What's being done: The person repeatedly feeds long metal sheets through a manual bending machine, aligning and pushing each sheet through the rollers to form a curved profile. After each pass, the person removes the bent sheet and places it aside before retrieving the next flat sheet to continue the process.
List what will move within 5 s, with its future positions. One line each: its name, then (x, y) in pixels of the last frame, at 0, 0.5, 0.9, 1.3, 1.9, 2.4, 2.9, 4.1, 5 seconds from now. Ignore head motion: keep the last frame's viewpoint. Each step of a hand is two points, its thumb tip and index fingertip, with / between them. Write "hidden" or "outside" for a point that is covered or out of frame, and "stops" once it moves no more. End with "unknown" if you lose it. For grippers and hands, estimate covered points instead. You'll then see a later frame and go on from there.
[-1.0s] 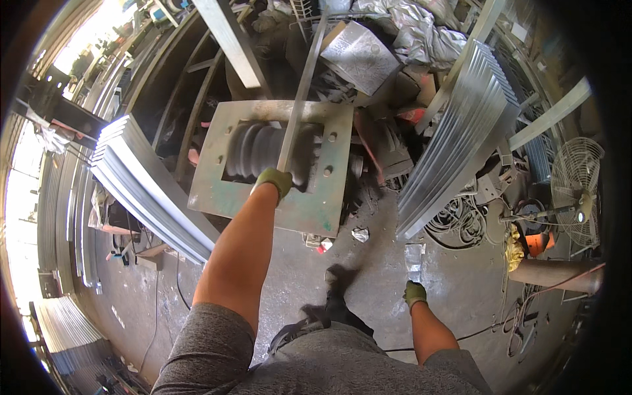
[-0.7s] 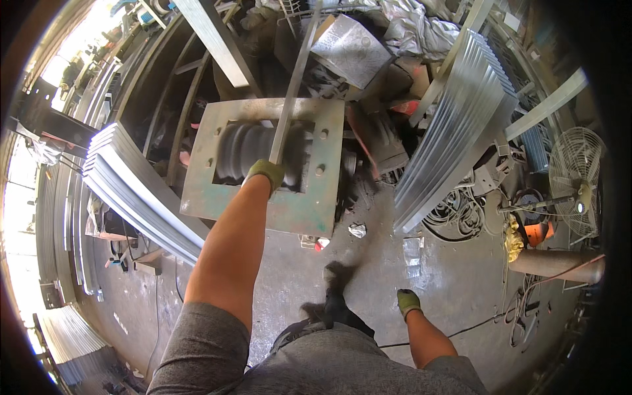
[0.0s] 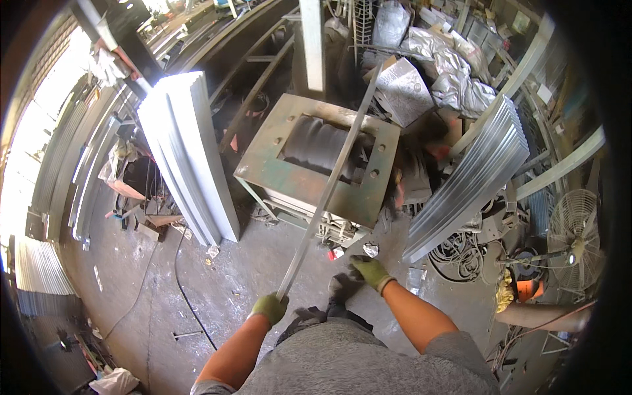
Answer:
long flat metal bar: (332, 183) (301, 261) (303, 228) (312, 202) (315, 209) (303, 245) (301, 265) (317, 196) (318, 207)
left hand: (287, 297)/(281, 300) (248, 374)/(245, 371) (260, 353)/(256, 350) (271, 306)/(266, 310) (272, 299)/(270, 307) (264, 331)/(263, 336) (257, 356)/(258, 360) (282, 283)/(275, 289) (280, 310)/(276, 314)
right hand: (351, 257)/(348, 263) (284, 274)/(293, 270) (295, 220)/(314, 202) (312, 166)/(322, 156) (318, 167)/(325, 154) (304, 205)/(311, 190) (292, 250)/(298, 233) (314, 173)/(322, 161) (307, 212)/(314, 196)

